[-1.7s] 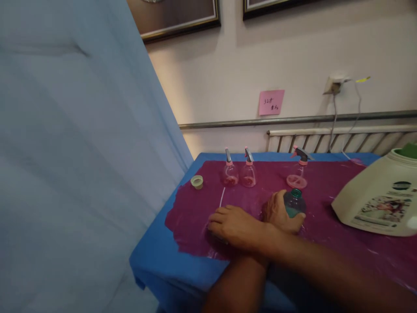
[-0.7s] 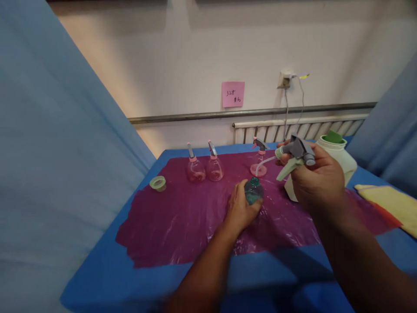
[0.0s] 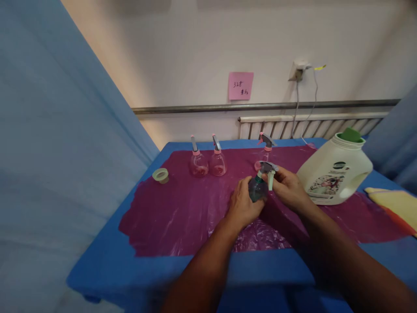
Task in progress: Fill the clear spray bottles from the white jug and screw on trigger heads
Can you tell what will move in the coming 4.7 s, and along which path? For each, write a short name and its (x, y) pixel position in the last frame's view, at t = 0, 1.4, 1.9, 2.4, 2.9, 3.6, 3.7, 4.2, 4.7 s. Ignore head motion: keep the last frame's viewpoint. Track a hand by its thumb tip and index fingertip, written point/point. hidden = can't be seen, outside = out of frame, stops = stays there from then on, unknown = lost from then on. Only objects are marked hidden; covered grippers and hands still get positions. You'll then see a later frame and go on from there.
teal clear spray bottle: hidden (256, 191) (255, 188) (254, 190) (253, 190) (253, 189) (253, 189) (258, 188) (246, 164)
grey and pale green trigger head: (267, 171) (259, 174) (258, 173) (258, 173) (257, 173) (257, 172) (257, 172) (259, 163) (250, 144)
right hand: (260, 176)/(259, 173) (258, 179)/(261, 174) (263, 177)/(268, 156) (256, 179)/(263, 160) (256, 181)/(264, 159) (261, 178)/(264, 160) (260, 178)/(263, 160) (257, 174)/(258, 165) (244, 151)/(250, 147)

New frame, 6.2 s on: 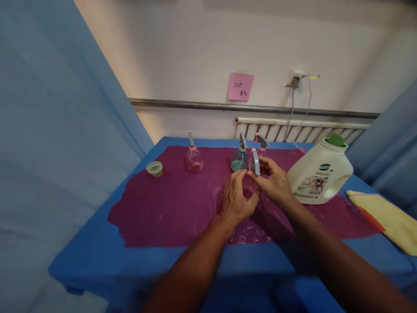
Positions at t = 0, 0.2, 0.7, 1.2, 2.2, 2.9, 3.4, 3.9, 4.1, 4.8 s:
grey and pink trigger head: (255, 162) (250, 164) (254, 166) (251, 165) (253, 165) (255, 166) (283, 148) (184, 221) (157, 223) (165, 217)
right hand: (247, 173)/(253, 160) (244, 175)/(249, 161) (247, 176)/(255, 159) (250, 178)/(258, 156) (251, 179)/(260, 157) (254, 180)/(260, 157) (273, 162)/(279, 149) (199, 215)/(184, 214) (169, 218)/(163, 220) (194, 221)/(187, 205)

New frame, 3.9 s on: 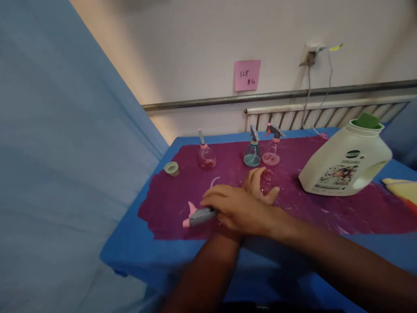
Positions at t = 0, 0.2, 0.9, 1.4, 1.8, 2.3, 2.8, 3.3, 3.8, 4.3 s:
pink clear spray bottle: (267, 183) (267, 183) (267, 183) (267, 183) (267, 183) (267, 183) (256, 180) stops
grey and pink trigger head: (201, 216) (178, 217) (184, 212) stops
right hand: (215, 210)/(200, 209) (189, 212)/(183, 214) (211, 216)/(202, 201) (319, 196)/(316, 192) (315, 197)/(309, 197) (385, 173)/(398, 166) (395, 167)/outside (279, 165)/(284, 184) (413, 165)/(408, 158) (364, 160)/(362, 161)

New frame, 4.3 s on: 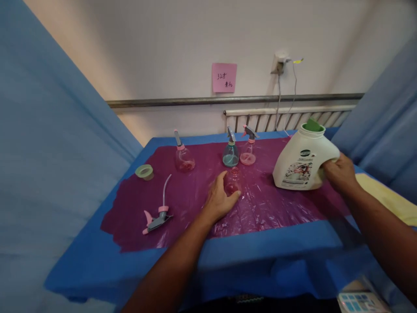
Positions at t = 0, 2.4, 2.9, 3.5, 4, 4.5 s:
white jug with green spout: (304, 159) (311, 162) (313, 160) stops
right hand: (321, 160)/(320, 160) (309, 142)/(309, 140) (310, 140)/(310, 139) (310, 139)/(310, 138) stops

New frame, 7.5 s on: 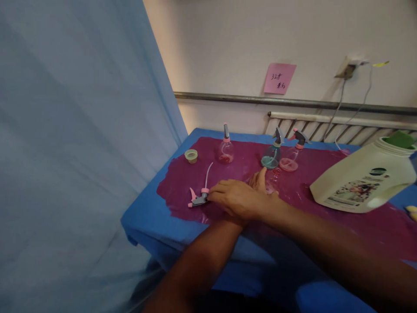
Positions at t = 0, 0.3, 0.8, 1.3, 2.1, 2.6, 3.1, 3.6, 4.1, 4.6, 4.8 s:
grey and pink trigger head: (200, 199) (195, 200) (287, 132) (283, 149) (281, 158) (281, 159) (281, 156) (279, 156) (279, 156) (281, 159) (279, 156)
left hand: (280, 190)/(268, 172) (274, 194)/(265, 168) (275, 191)/(268, 167) (275, 190)/(267, 167) (275, 189)/(268, 166) (276, 189)/(271, 161) (276, 189)/(273, 162) (275, 188)/(272, 161) (277, 188)/(273, 160) (278, 190)/(265, 158) (275, 188)/(263, 158)
right hand: (217, 204)/(208, 205) (201, 198)/(202, 199) (275, 153)/(272, 139) (276, 163)/(277, 153) (277, 169)/(280, 163) (268, 166)/(277, 166) (278, 169)/(281, 155) (276, 168)/(283, 152) (275, 169)/(279, 150) (272, 169)/(279, 153) (272, 167)/(276, 149)

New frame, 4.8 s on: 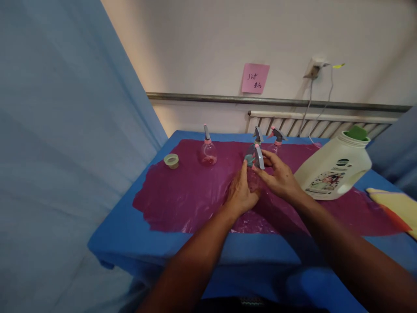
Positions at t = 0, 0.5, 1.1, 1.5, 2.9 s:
pink clear spray bottle: (254, 180) (234, 154) (234, 159) stops
grey and pink trigger head: (259, 156) (238, 132) stops
pink clear spray bottle with trigger head: (208, 150) (208, 150) (208, 150) (211, 155) (255, 178)
left hand: (259, 188)/(245, 159) (247, 180)/(248, 170) (254, 186)/(256, 184) (257, 189)/(258, 190) (262, 186)/(255, 170)
right hand: (253, 169)/(256, 150) (234, 141)/(237, 127) (209, 145)/(212, 132) (208, 149)/(208, 140) (260, 172)/(265, 154)

